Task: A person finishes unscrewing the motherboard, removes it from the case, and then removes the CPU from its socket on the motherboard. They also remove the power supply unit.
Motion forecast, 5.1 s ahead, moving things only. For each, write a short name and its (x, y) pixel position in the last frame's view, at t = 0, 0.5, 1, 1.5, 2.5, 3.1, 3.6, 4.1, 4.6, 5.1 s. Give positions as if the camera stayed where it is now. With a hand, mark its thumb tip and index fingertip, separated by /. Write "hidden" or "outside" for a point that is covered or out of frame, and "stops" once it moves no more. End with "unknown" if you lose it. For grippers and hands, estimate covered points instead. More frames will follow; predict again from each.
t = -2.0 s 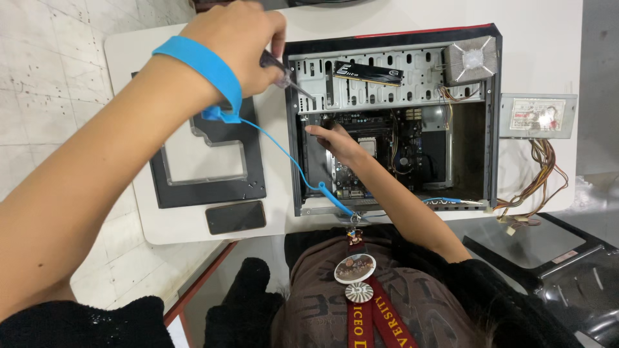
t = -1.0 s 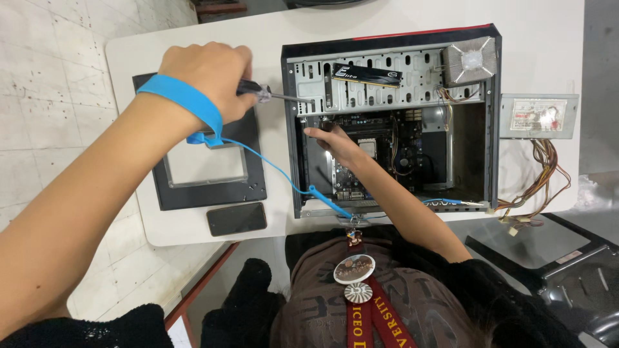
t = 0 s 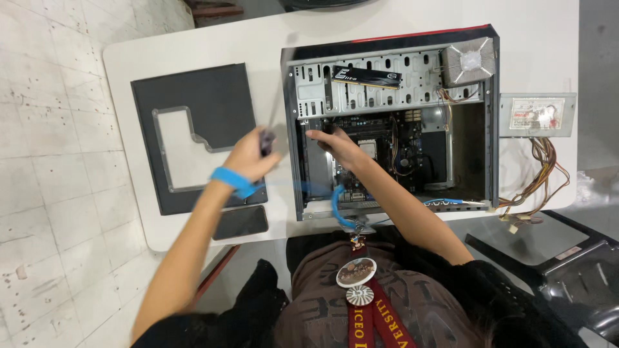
screwdriver with translucent purple handle: (269, 130) (327, 100) (267, 104) (234, 167) (217, 195) (225, 192) (236, 187) (235, 188) stops
left hand: (282, 162)/(277, 146) (309, 114)/(310, 107) (283, 104)/(274, 107) (248, 182)/(247, 190) (238, 206)/(243, 214) (246, 204)/(245, 202) (250, 208)/(247, 209) (249, 206)/(246, 210) stops
right hand: (303, 136)/(318, 133) (300, 135)/(310, 136) (301, 136)/(316, 132) (300, 136)/(314, 133) (304, 136)/(310, 134) (312, 113)/(312, 125) (308, 112)/(313, 119) stops

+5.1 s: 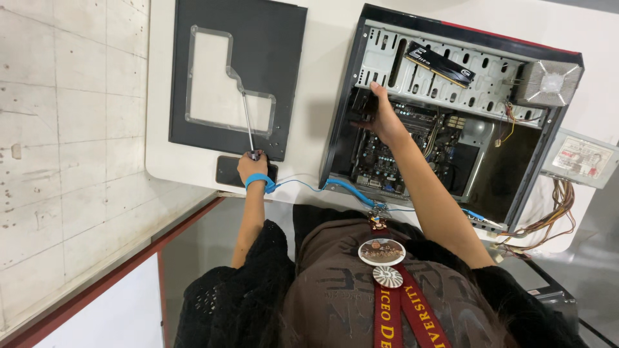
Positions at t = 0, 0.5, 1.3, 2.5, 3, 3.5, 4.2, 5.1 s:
screwdriver with translucent purple handle: (251, 134) (250, 134) (249, 133) (249, 133) (250, 130) (248, 127) (266, 127) (268, 121)
left hand: (264, 155)/(259, 159) (264, 156)/(259, 159) (264, 155)/(259, 159) (265, 154)/(259, 159) (266, 149)/(262, 158) (266, 144)/(265, 154) (276, 150)/(272, 147) (274, 140)/(269, 145)
right hand: (371, 79)/(364, 93) (371, 81)/(361, 92) (358, 101)/(365, 100) stops

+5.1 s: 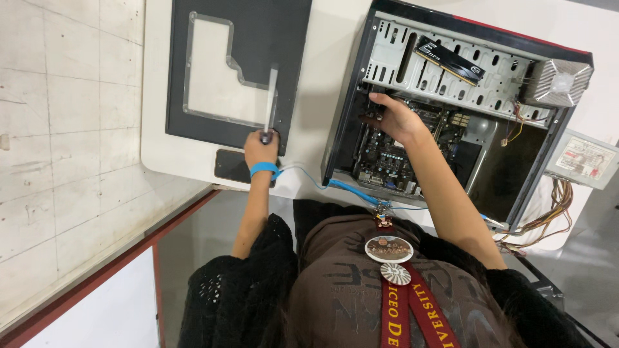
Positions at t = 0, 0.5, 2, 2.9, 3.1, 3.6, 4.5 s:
screwdriver with translucent purple handle: (269, 114) (244, 122) (350, 57) (401, 40) (397, 42) (394, 46) (404, 48)
left hand: (275, 134)/(270, 138) (259, 139)/(251, 148) (375, 74)/(371, 69) (387, 66)/(389, 66) (383, 65)/(383, 69) (383, 66)/(376, 70) (384, 67)/(378, 72)

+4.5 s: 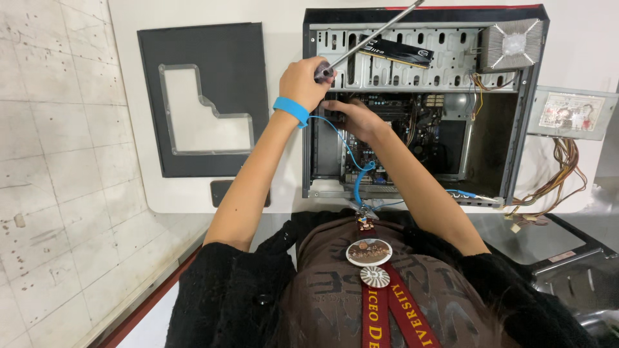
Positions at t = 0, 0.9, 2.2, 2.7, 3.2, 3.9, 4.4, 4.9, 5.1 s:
screwdriver with translucent purple handle: (346, 56) (281, 109) (273, 97) (274, 95) (275, 90) (271, 83) (270, 79) (273, 95) (271, 96)
left hand: (333, 78)/(328, 85) (278, 121)/(274, 122) (275, 106)/(268, 104) (278, 103)/(272, 97) (281, 95)/(273, 91) (267, 84)/(257, 98) (270, 83)/(253, 93) (269, 101)/(254, 114) (267, 101)/(253, 107)
right hand: (322, 110)/(322, 108) (321, 108)/(332, 106) (322, 106)/(342, 104) (322, 104)/(343, 103) (321, 105)/(341, 101) (324, 107)/(343, 104) (323, 107)/(343, 104) (331, 90)/(346, 103) (334, 86)/(341, 100)

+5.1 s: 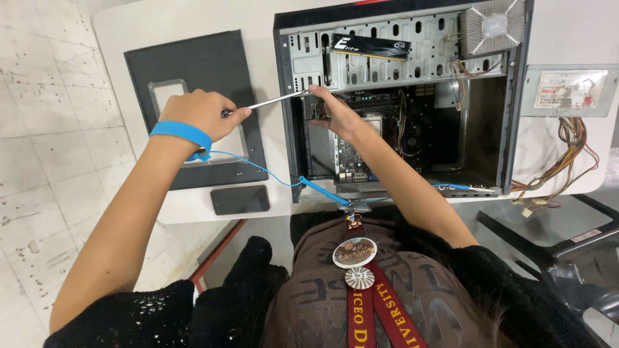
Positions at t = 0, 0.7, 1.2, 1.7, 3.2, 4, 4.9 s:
screwdriver with translucent purple handle: (249, 108) (247, 109) (241, 111) (232, 83) (248, 68) (258, 60) (272, 61)
left hand: (243, 114)/(234, 120) (244, 114)/(233, 121) (249, 118)/(245, 125) (227, 90)/(236, 104) (249, 69)/(253, 91) (247, 78)/(259, 65) (266, 64)/(257, 45)
right hand: (310, 91)/(325, 101) (308, 92)/(313, 101) (309, 92)/(313, 102) (304, 113)/(332, 105) stops

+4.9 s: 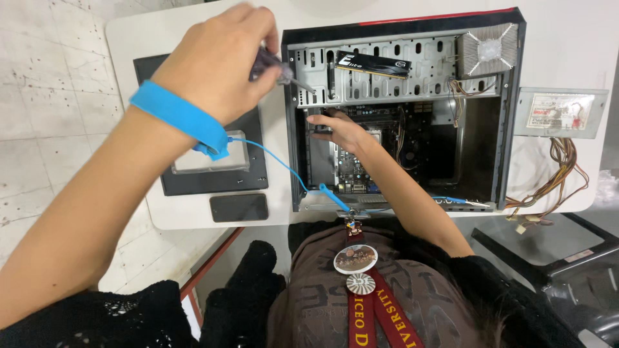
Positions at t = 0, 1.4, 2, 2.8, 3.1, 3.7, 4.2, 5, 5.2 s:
screwdriver with translucent purple handle: (282, 73) hidden (268, 86) (274, 69) (273, 76) (224, 71) (201, 101) (220, 166) (253, 154)
left hand: (277, 76)/(269, 58) (312, 62)/(310, 29) (221, 22)/(238, 52) (234, 28)/(264, 50) (260, 13)/(298, 78) (105, 25)/(223, 74) (74, 75)/(177, 88) (170, 114)/(200, 136) (222, 87)/(238, 116)
right hand: (309, 123)/(335, 119) (310, 123)/(317, 119) (309, 122)/(317, 130) (314, 125)/(318, 134) (312, 135)/(301, 124) (313, 124)/(312, 125) (318, 120)/(325, 118) (319, 116)/(317, 92) (331, 122)/(330, 99)

